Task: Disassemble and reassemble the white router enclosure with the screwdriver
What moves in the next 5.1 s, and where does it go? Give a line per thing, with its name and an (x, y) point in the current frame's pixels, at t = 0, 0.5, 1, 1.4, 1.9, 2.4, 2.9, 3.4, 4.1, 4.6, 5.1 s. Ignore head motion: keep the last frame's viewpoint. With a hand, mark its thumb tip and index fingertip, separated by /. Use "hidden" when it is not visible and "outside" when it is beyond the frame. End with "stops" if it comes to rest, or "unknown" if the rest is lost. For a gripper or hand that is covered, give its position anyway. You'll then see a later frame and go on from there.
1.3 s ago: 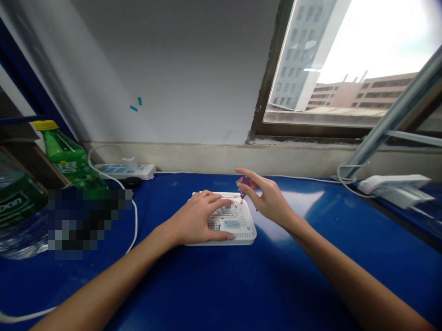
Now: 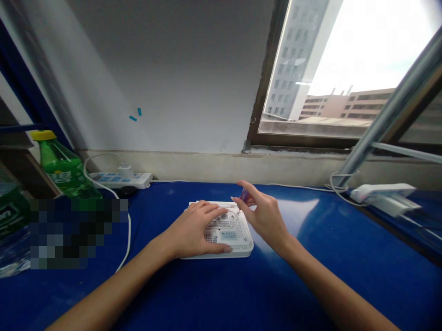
purple-handled screwdriver: (244, 198) (242, 197) (243, 200) (237, 208) (251, 203) (264, 199) (275, 210) (274, 204) (269, 219) (262, 224) (247, 217)
small black screw: hidden hidden hidden hidden hidden hidden (256, 220) (258, 212) (247, 238) stops
left hand: (230, 255)/(229, 213) (230, 255)/(229, 214) (229, 260)/(229, 215) (225, 262)/(225, 219) (226, 261)/(226, 216) stops
right hand: (236, 199)/(235, 184) (236, 200)/(235, 187) (242, 202)/(244, 203) (247, 204)/(247, 214) (243, 203)/(242, 207) (269, 195)/(271, 202) (274, 210)/(273, 215) (273, 204)/(271, 207) (264, 224)/(260, 226) (262, 228)/(256, 231) (241, 228)/(237, 211)

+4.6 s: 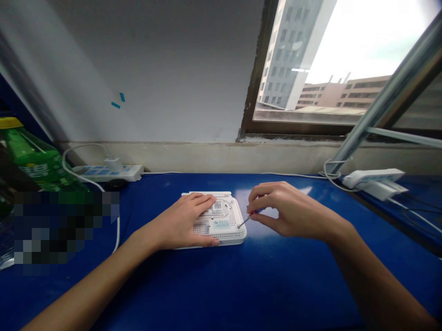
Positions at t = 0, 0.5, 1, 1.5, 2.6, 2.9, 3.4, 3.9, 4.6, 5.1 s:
white router: (213, 221) (212, 219) (213, 216) (213, 209) (213, 209) (211, 212) (212, 212) (212, 211) stops
purple-handled screwdriver: (255, 211) (239, 206) (241, 207) (242, 195) (247, 197) (242, 195) (241, 197) (245, 198) (243, 197) (246, 200)
small black screw: (239, 227) (237, 226) (237, 222) (238, 209) (238, 214) (234, 215) (235, 215) (240, 216) stops
left hand: (218, 247)/(219, 201) (218, 247)/(220, 201) (219, 242)/(217, 202) (222, 232)/(219, 197) stops
right hand: (254, 216)/(249, 219) (232, 216)/(229, 200) (239, 205)/(231, 197) (242, 195)/(235, 184) (246, 190)/(242, 185) (249, 189)/(235, 173) (247, 191)/(233, 175) (249, 190)/(236, 175) (240, 200)/(229, 182) (246, 193)/(237, 183)

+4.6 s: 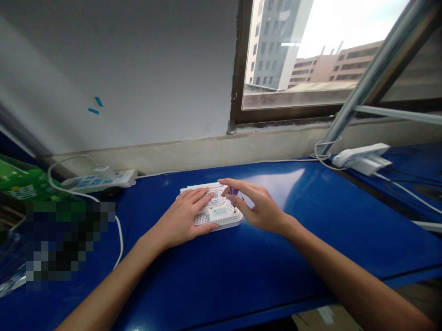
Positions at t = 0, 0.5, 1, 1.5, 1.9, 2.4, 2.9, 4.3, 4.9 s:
right hand: (232, 197)/(219, 181) (236, 189)/(227, 182) (234, 196)/(226, 188) (235, 197)/(230, 190) (234, 198)/(226, 187) (236, 199)/(227, 188) (238, 195)/(224, 180) (238, 196)/(224, 177) (237, 195)/(223, 183)

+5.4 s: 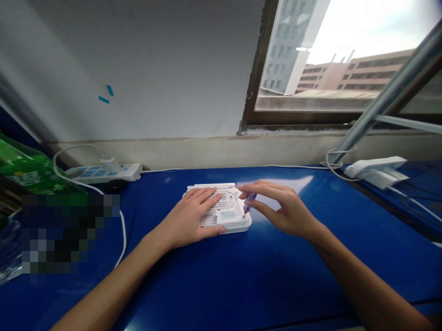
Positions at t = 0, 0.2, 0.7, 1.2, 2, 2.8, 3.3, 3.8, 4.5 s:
white router: (218, 209) (218, 209) (219, 208) (219, 208) (219, 200) (223, 199) (218, 198) (217, 199) (215, 207)
purple-handled screwdriver: (249, 201) (252, 201) (252, 201) (250, 197) (271, 184) (259, 182) (265, 179) stops
right hand: (250, 204)/(239, 189) (247, 209)/(241, 192) (244, 211)/(240, 194) (248, 209)/(240, 182) (261, 191)/(271, 162) (254, 189)/(253, 171) (258, 184)/(262, 165) (261, 183)/(270, 160) (260, 184)/(270, 160)

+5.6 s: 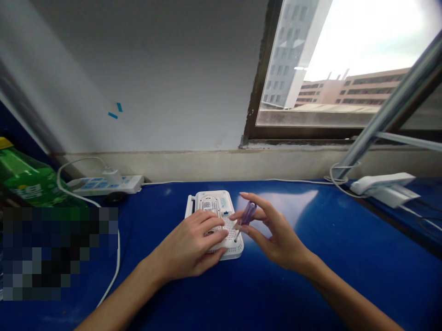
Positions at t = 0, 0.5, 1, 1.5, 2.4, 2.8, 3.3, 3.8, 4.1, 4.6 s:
purple-handled screwdriver: (246, 217) (243, 221) (243, 227) (244, 226) (239, 229) (243, 227) (241, 232) (245, 229) (240, 230) (239, 232)
small black screw: (235, 241) (236, 241) (236, 241) (236, 241) (235, 246) (235, 249) (237, 252) (239, 252) (236, 252) (234, 252)
left hand: (225, 249)/(231, 238) (227, 253)/(233, 243) (224, 257)/(225, 214) stops
right hand: (243, 229)/(242, 195) (239, 235)/(238, 206) (243, 228)/(235, 216) (247, 221)/(238, 210) (246, 221)/(230, 211) (250, 216)/(233, 205) (247, 224)/(231, 208) (245, 222)/(235, 210) (247, 220)/(230, 203) (243, 223)/(229, 211)

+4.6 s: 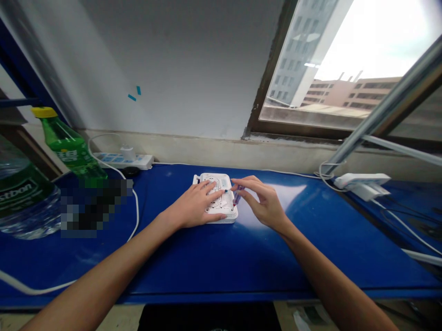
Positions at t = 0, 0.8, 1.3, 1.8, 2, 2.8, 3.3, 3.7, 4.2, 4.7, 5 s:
right hand: (240, 191)/(231, 181) (241, 192)/(232, 183) (239, 193)/(232, 179) (238, 194)/(229, 180) (238, 193)/(229, 181) (234, 196)/(231, 186) (235, 199)/(230, 186) (238, 197)/(231, 179) (233, 197)/(237, 192) (243, 204)/(242, 209) (238, 206)/(239, 203)

